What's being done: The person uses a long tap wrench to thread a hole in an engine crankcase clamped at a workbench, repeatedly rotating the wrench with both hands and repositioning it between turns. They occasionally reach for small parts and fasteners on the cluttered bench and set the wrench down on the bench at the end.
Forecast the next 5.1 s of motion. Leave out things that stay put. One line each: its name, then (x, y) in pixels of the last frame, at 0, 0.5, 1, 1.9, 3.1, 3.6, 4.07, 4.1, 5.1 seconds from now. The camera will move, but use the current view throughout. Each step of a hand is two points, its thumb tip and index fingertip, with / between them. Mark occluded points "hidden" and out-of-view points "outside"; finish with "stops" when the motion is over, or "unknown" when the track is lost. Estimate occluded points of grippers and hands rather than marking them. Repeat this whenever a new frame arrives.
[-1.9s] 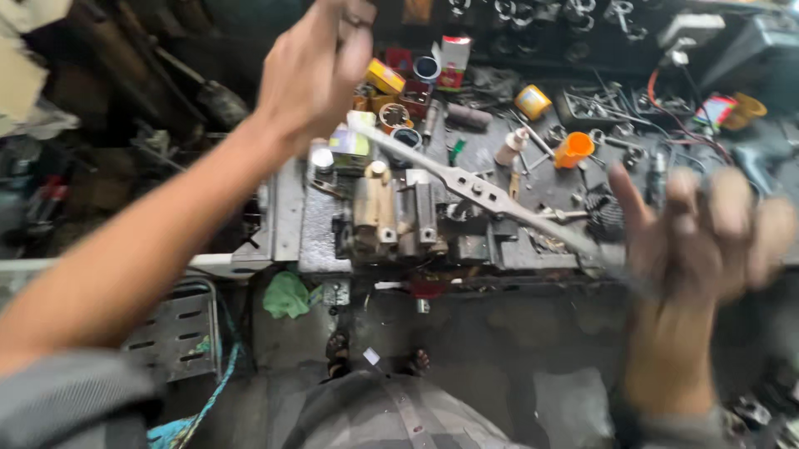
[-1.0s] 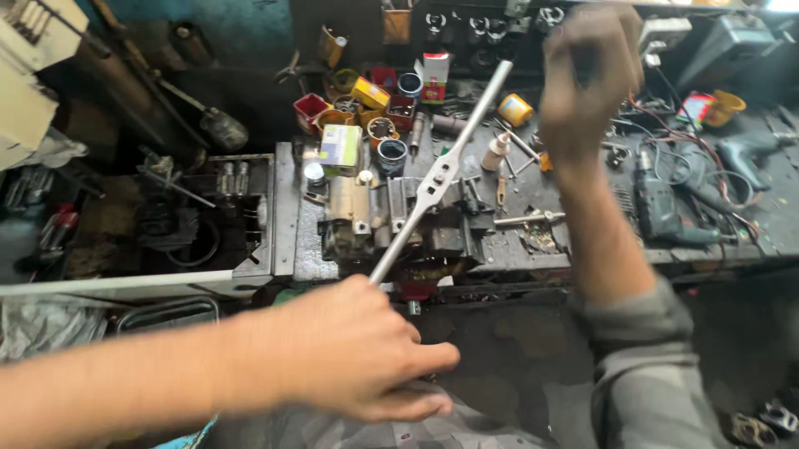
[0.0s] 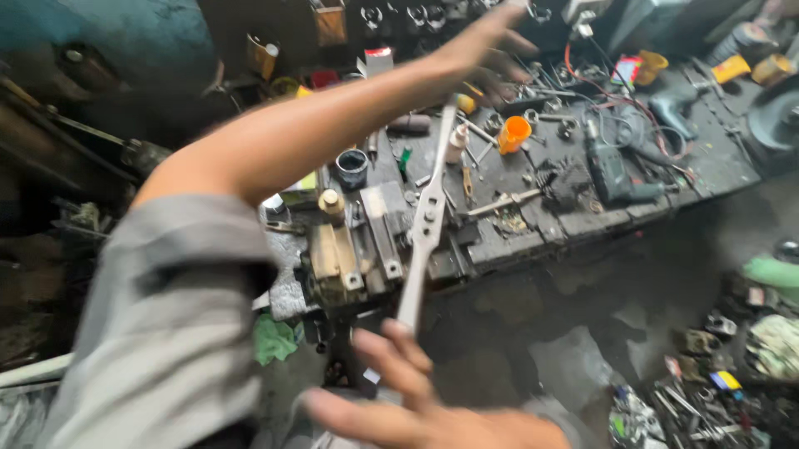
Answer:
long steel tap wrench: (429, 217) (431, 218) (423, 215) (417, 197) (428, 213) (425, 194) (422, 207) (424, 206) (402, 231)
left hand: (517, 19)/(527, 47) (448, 379)/(413, 361) (387, 369)/(433, 311) (544, 50)/(525, 88) (421, 30)/(430, 76) (443, 288)/(461, 252) (430, 375)/(460, 333) (428, 370)/(463, 330) (489, 194)/(501, 176)
right hand: (371, 428)/(346, 422) (569, 204)/(583, 193) (417, 112)/(392, 110) (432, 339)/(440, 341) (536, 438)/(535, 439) (577, 263)/(571, 256) (417, 105)/(372, 82) (427, 105)/(378, 78) (497, 356)/(516, 333)

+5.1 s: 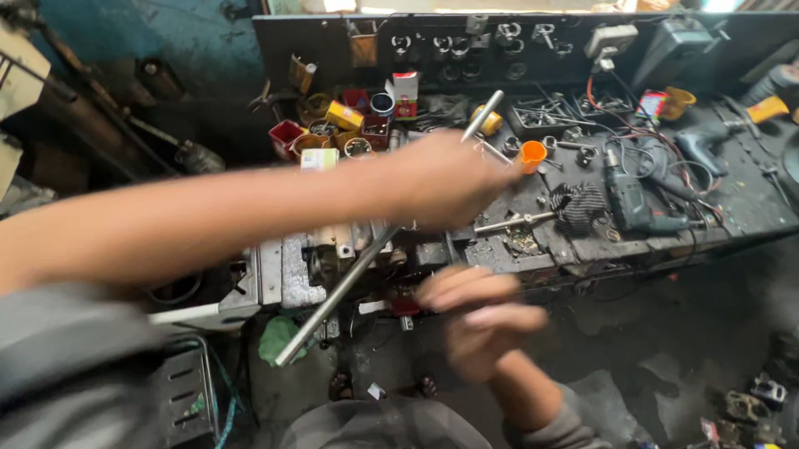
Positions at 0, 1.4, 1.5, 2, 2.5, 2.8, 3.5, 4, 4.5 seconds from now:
long steel tap wrench: (399, 222) (409, 213) (419, 195) (420, 200) stops
left hand: (481, 195)/(494, 179) (497, 191)/(498, 185) (457, 287)/(450, 272) (384, 316)/(419, 249) (502, 35)/(516, 36) (544, 151)/(554, 145) (361, 280)/(394, 224) (532, 16)/(543, 21) (440, 317)/(474, 262)
right hand: (459, 320)/(477, 301) (469, 330)/(500, 318) (534, 219)/(556, 229) (495, 100)/(470, 77) (394, 411)/(356, 374) (438, 376)/(425, 337) (549, 105)/(499, 103) (359, 439)/(320, 325) (579, 155)/(591, 149)

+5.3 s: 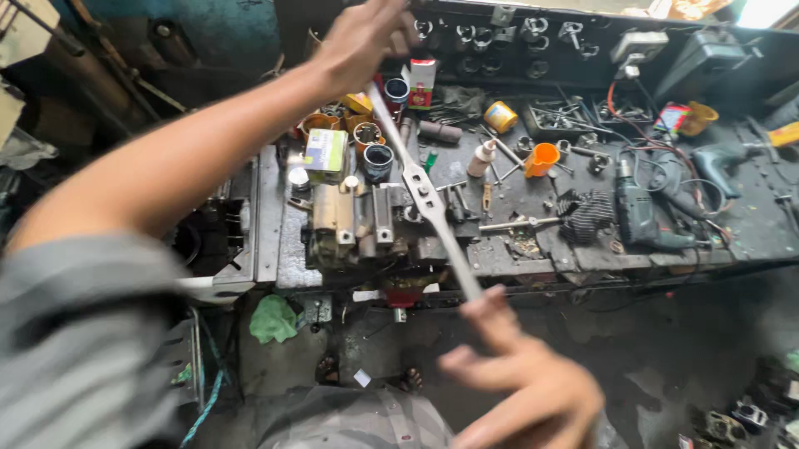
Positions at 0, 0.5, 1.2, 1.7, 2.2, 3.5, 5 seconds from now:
long steel tap wrench: (423, 192) (423, 189) (432, 182) (436, 191) (431, 188) (436, 179) (435, 176)
left hand: (414, 14)/(421, 31) (488, 69)/(440, 83) (500, 440)/(495, 381) (308, 369)/(304, 357) (363, 387)/(364, 381) (315, 382)/(321, 373) (333, 389)/(333, 376)
right hand: (488, 424)/(462, 417) (369, 400)/(361, 402) (244, 130)/(254, 100) (509, 209)/(520, 217) (467, 360)/(527, 326) (425, 221)/(441, 216) (410, 176)/(450, 205)

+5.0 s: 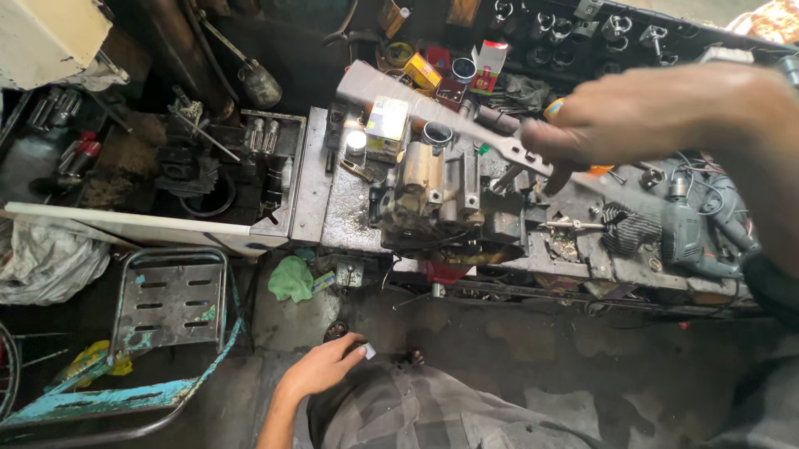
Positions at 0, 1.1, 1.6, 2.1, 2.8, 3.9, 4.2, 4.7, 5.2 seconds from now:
long steel tap wrench: (524, 155) (531, 154) (518, 151) (512, 149) (500, 146) (483, 134) (490, 136) (489, 138) (482, 133)
steel threading tap: (503, 181) (507, 179) (499, 177) hidden hidden hidden (485, 156) (485, 160) (477, 156)
left hand: (363, 350)/(362, 339) (444, 332)/(451, 323) (461, 248)/(461, 228) (507, 184)/(489, 167) (503, 172)/(482, 162) (495, 162)/(472, 156) (505, 159)/(482, 155) (491, 175)/(487, 157) (489, 170)/(463, 160)
right hand: (513, 147)/(539, 185) (559, 276)/(572, 271) (755, 254)/(725, 203) (675, 341)/(636, 318) (561, 332)/(537, 327) (527, 341)/(510, 339) (521, 340)/(503, 340) (499, 339)/(483, 337) (506, 363)/(488, 355)

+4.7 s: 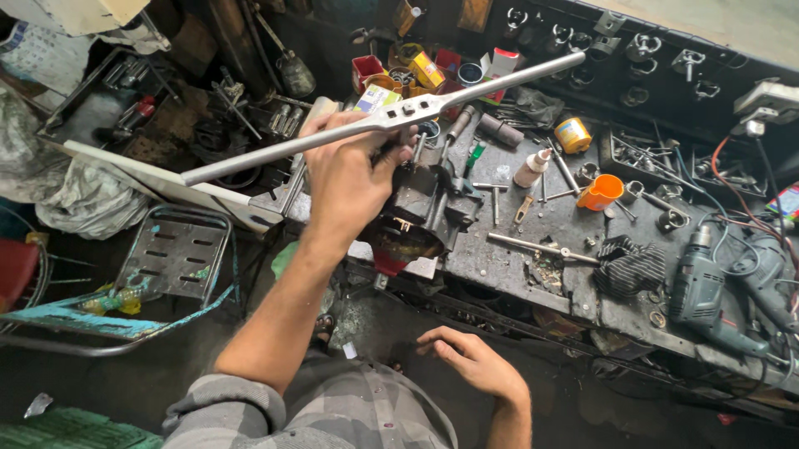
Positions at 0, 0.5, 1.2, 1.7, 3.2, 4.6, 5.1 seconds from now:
long steel tap wrench: (407, 111) (407, 108) (402, 104) (407, 105) (315, 319) (287, 372) (288, 385)
steel threading tap: (403, 135) (402, 132) (397, 128) (402, 126) hidden (218, 307) (236, 294)
left hand: (412, 153)/(409, 133) (416, 149)/(391, 136) (417, 138)/(391, 128) (419, 143)/(394, 131) (320, 330)/(315, 323) (233, 295)/(233, 298) (227, 297)/(229, 291)
right hand: (434, 347)/(422, 343) (436, 374)/(423, 364) (437, 370)/(426, 362) (436, 364)/(427, 359) (459, 325)/(426, 329) (283, 378)/(298, 363) (286, 392)/(302, 386)

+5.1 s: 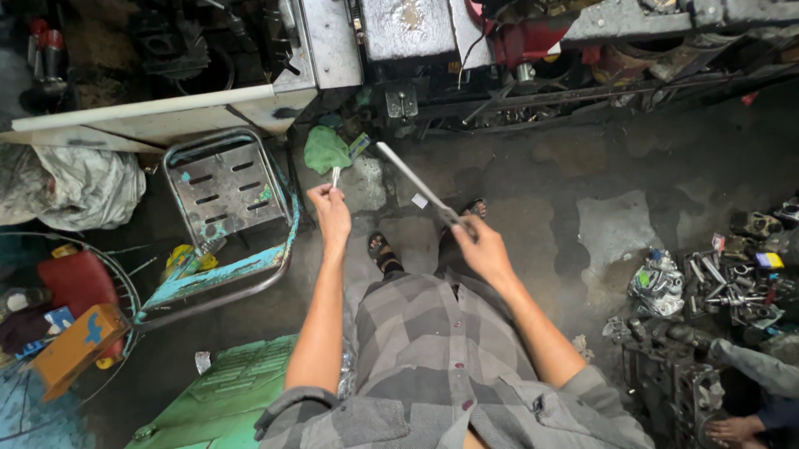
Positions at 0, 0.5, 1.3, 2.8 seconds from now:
long steel tap wrench: (453, 220) (540, 334) (586, 251) (558, 10)
steel threading tap: (335, 178) (428, 117) (600, 4) (600, 4)
left hand: (332, 183)/(326, 178) (342, 302)/(331, 294) (587, 33)/(578, 30) (585, 88)/(578, 88)
right hand: (453, 227)/(459, 217) (522, 313)/(524, 330) (579, 238)/(574, 254) (558, 18)/(555, 2)

